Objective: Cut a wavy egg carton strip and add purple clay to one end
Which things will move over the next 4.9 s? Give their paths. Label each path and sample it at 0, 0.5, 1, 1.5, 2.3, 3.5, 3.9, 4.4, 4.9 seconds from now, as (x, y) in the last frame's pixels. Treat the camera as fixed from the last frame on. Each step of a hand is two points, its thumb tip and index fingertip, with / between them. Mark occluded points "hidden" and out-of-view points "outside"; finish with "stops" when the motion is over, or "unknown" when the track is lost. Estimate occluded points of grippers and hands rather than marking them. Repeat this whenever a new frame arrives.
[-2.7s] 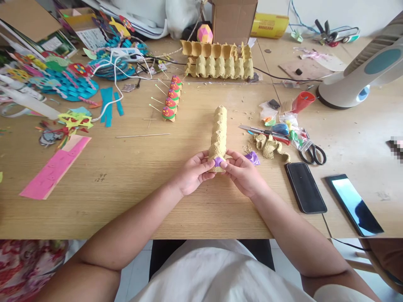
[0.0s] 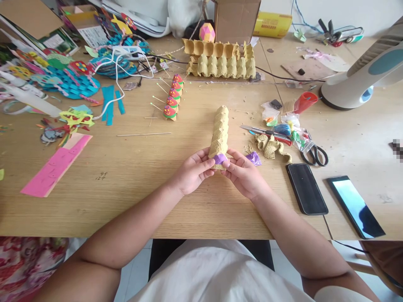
yellow egg carton strip with purple clay tip: (220, 137) (221, 135) (223, 135) (222, 134) (223, 131) (223, 125) (223, 125) (222, 134) (223, 138)
left hand: (216, 159)/(218, 147) (217, 163)/(219, 147) (217, 164)/(219, 147) (217, 166)/(220, 146) (218, 165)/(219, 146) (215, 160)/(217, 150) (215, 160)/(216, 151) (209, 151)/(218, 148) (216, 162)/(216, 147)

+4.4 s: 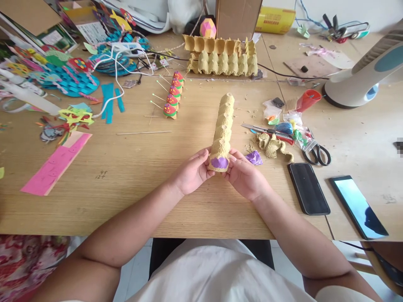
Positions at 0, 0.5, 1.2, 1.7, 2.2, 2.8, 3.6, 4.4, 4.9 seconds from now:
left hand: (210, 150)/(219, 147) (217, 161)/(217, 146) (219, 162)/(218, 146) (219, 166)/(221, 148) (217, 164)/(219, 146) (216, 159)/(218, 146) stops
right hand: (229, 156)/(228, 151) (227, 157)/(227, 150) (224, 162)/(225, 147) (222, 165)/(226, 147) (221, 168)/(225, 147) (229, 157)/(227, 147) (224, 163)/(225, 146) (228, 158)/(227, 146) (229, 156)/(227, 145)

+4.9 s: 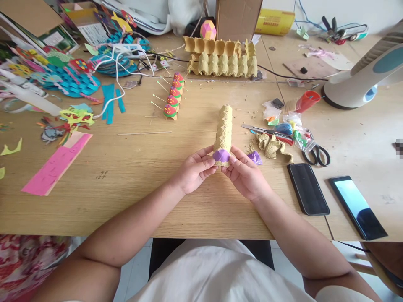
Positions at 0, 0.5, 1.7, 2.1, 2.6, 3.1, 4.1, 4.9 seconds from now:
small plastic bag of purple clay: (254, 158) (254, 158) (254, 158) (254, 158) (254, 158) (250, 165) (252, 155) (225, 167)
left hand: (216, 159)/(217, 147) (216, 159)/(217, 147) (221, 166)/(220, 148) (216, 157)/(216, 147) (222, 170)/(219, 150) (216, 170)/(215, 158) (215, 167)/(213, 155) (216, 163)/(218, 164)
right hand: (229, 156)/(227, 146) (231, 155)/(227, 146) (221, 163)/(224, 147) (219, 163)/(219, 147) (227, 159)/(224, 149) (252, 148)/(245, 141) (257, 159)/(253, 153) (218, 174)/(221, 155)

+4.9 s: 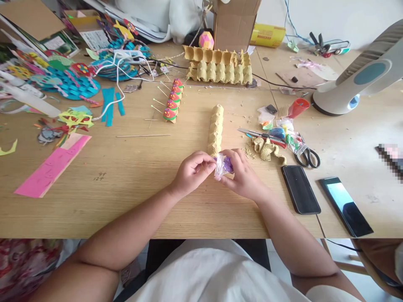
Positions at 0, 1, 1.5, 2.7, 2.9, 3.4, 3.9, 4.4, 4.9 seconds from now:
small plastic bag of purple clay: (224, 166) (225, 165) (231, 162) (223, 141) (227, 143) (230, 145) (229, 154) stops
right hand: (216, 175)/(219, 156) (214, 172)/(217, 156) (217, 171)/(227, 159) (227, 159)/(224, 162) (226, 161)/(226, 165) (226, 163)/(227, 166) (224, 165)/(225, 170) (225, 166)/(225, 170) (220, 175)/(224, 152)

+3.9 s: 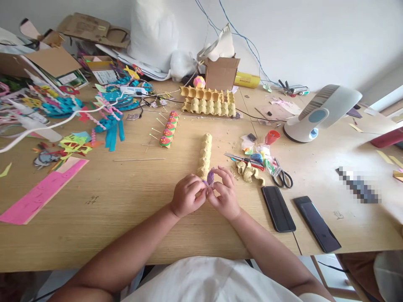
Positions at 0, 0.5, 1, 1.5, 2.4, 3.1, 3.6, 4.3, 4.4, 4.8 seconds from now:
small plastic bag of purple clay: (210, 180) (209, 180) (210, 181) (213, 178) (211, 182) (213, 182) (216, 173) (215, 180) stops
left hand: (206, 188)/(205, 191) (206, 188)/(206, 192) (203, 183)/(203, 190) (202, 179)/(201, 177) (206, 182)/(208, 179) (203, 181)/(205, 180) (200, 178)/(202, 178) (208, 187)/(210, 187) stops
right hand: (209, 187)/(211, 192) (210, 188)/(210, 192) (205, 196)/(209, 176) (210, 186)/(210, 174) (209, 187)/(212, 185) (213, 186)/(216, 185) (215, 179)/(217, 166) (213, 179)/(215, 182) (213, 180)/(215, 183) (211, 180)/(212, 185)

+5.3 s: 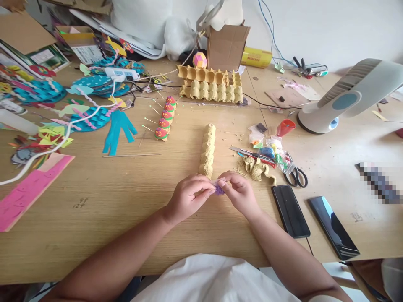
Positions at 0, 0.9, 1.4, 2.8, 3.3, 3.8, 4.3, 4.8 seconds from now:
small plastic bag of purple clay: (219, 187) (232, 176) stops
left hand: (213, 190)/(215, 191) (211, 186)/(210, 177) (205, 185)/(212, 174) (205, 179)/(205, 175) (204, 173)/(204, 171) (203, 169)/(200, 166) (208, 175)/(201, 167) (207, 174)/(199, 168)
right hand: (218, 182)/(217, 187) (210, 194)/(209, 186) (216, 185)/(213, 186) (210, 184)/(213, 179) (215, 180)/(219, 176) (220, 176)/(220, 172) (211, 181)/(211, 174) (209, 183)/(209, 176)

